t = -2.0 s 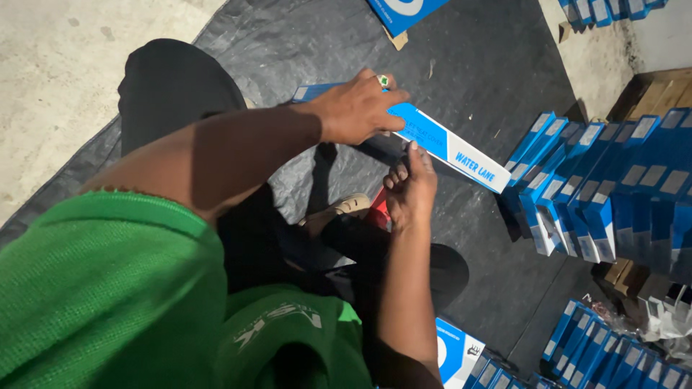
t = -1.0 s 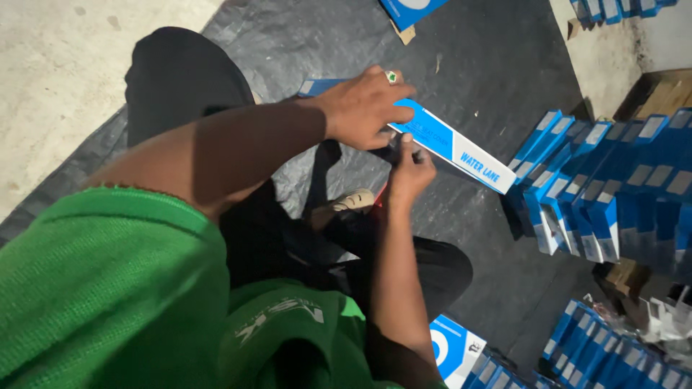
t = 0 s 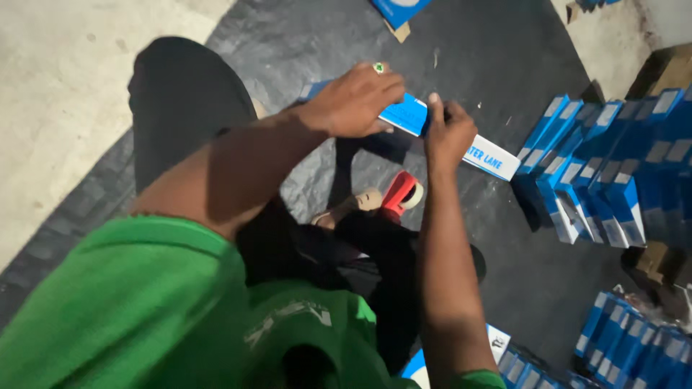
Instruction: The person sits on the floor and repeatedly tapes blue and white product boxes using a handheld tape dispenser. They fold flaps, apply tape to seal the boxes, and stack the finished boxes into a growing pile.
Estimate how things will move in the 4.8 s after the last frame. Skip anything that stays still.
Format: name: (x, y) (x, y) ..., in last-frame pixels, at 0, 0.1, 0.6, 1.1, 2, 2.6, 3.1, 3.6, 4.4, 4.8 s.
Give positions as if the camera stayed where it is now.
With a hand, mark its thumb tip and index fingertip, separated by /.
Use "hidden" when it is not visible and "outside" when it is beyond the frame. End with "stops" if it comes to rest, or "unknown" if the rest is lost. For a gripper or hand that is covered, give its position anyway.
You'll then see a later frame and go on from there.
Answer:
blue and white toilet seat box: (413, 128) (411, 127) (417, 162) (442, 206) outside outside outside (519, 363) stops
blue and white toilet seat box: (400, 10) (400, 10) (400, 10) (400, 10) (400, 10) (400, 10) (400, 10) (400, 10) outside (446, 22)
left hand: (387, 130)/(398, 97) (387, 127)/(400, 95) (331, 144)/(341, 97) (375, 109)/(346, 90) (452, 340)/(461, 321) (436, 320)/(451, 304) (484, 344)/(495, 325) (395, 109)/(382, 100) (436, 28)/(417, 14) (501, 5)/outside
right hand: (428, 100)/(436, 107) (414, 117)/(431, 106) (438, 181)/(427, 185) (488, 264)/(492, 249) outside outside outside (535, 191)/(554, 167) outside (486, 79)/(487, 79)

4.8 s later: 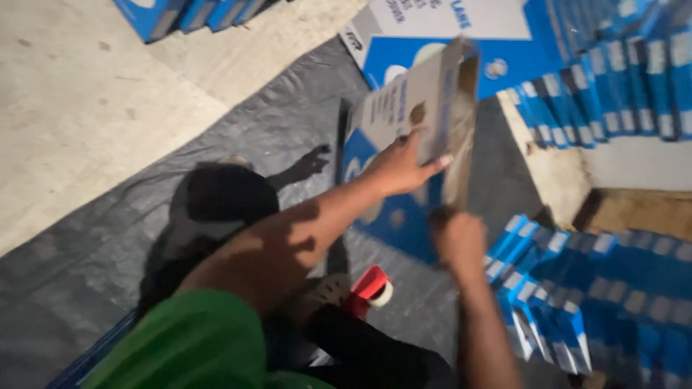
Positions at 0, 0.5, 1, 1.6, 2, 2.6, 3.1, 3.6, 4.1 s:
blue and white toilet seat box: (409, 151) (414, 248) (380, 275) (380, 248) (384, 258) (382, 255) (386, 256) (384, 249) (380, 261)
left hand: (445, 164)/(423, 129) (421, 257)/(428, 229) (407, 225)/(406, 201) (381, 198)/(386, 158) (386, 212)/(382, 187) (381, 215)/(380, 189) (376, 212)/(371, 195) (374, 198)/(357, 167) (383, 202)/(387, 193)
right hand: (433, 215)/(435, 214) (399, 318)/(417, 287) (412, 263)/(415, 263) (421, 296)/(448, 297) (437, 335)/(457, 350) (431, 346)/(444, 344) (450, 333)/(461, 333) (451, 318)/(455, 320) (417, 279)/(441, 270)

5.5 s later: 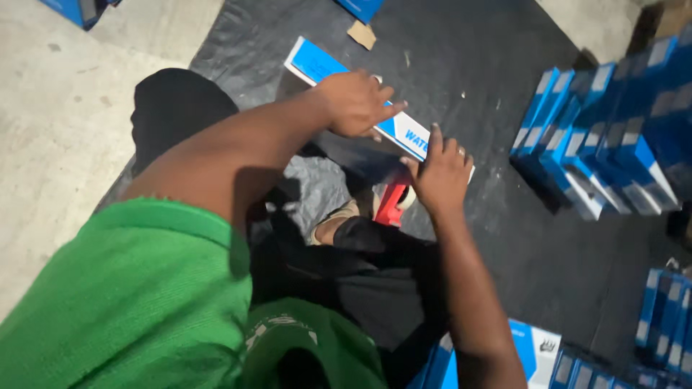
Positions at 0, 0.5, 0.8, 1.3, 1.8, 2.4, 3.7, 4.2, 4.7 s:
blue and white toilet seat box: (376, 121) (376, 115) (374, 106) (376, 113) (378, 99) (379, 106) (365, 122) (367, 116) (370, 110)
left hand: (375, 139)/(400, 102) (338, 112)/(361, 64) (335, 104)/(344, 48) (374, 129)/(402, 87) (386, 118)/(413, 100) (391, 119)/(397, 100) (367, 123)/(365, 102) unknown
right hand: (400, 162)/(435, 124) (411, 145)/(435, 108) (395, 139)/(425, 100) (388, 134)/(406, 95) (486, 210)/(495, 209) (375, 229)/(391, 223) (379, 216)/(375, 227) (384, 237)/(377, 231) (378, 230)/(371, 229)

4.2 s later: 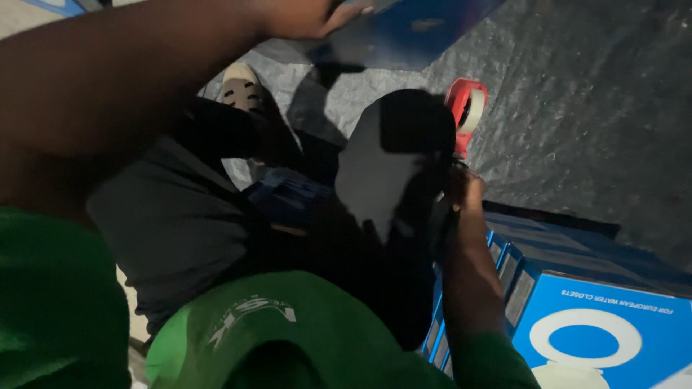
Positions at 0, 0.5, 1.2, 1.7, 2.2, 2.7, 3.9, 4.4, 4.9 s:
blue and white toilet seat box: (354, 8) outside outside outside outside outside hidden hidden (344, 6)
right hand: (464, 160)/(454, 153) (452, 153)/(444, 152) (519, 23)/(506, 34) outside/(495, 23) (487, 23)/outside outside (485, 148)/(491, 137) (461, 147)/(458, 150) (454, 145)/(452, 150)

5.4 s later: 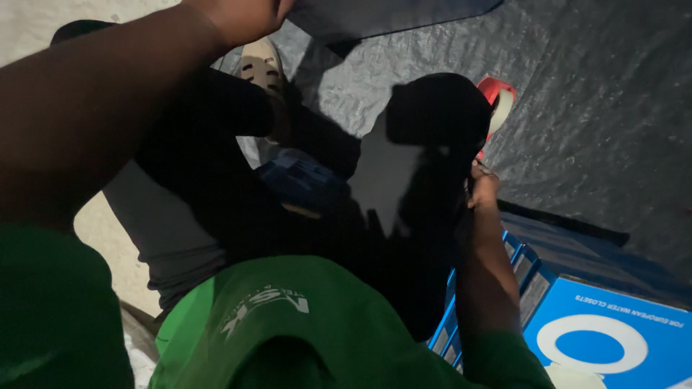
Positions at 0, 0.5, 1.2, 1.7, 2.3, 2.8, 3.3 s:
blue and white toilet seat box: (373, 15) outside outside outside outside outside outside
left hand: (285, 5)/(274, 6) outside outside outside (423, 3)/outside (433, 14)/outside (435, 4)/outside
right hand: (473, 151)/(474, 158) (483, 156)/(476, 160) outside outside outside outside/(489, 8) outside/(517, 11)

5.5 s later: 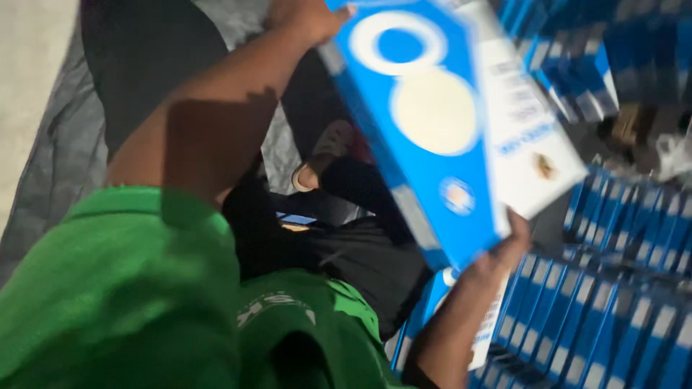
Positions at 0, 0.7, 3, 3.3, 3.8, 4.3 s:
blue and white toilet seat box: (449, 130) (484, 323) hidden hidden hidden hidden
blue and white toilet seat box: hidden hidden outside outside (333, 46) outside
left hand: (366, 4)/(346, 5) (461, 252)/(466, 220) outside outside (395, 123)/(415, 35) (360, 32)/outside
right hand: (484, 228)/(510, 202) outside outside outside (419, 102)/(442, 55) (492, 28)/outside

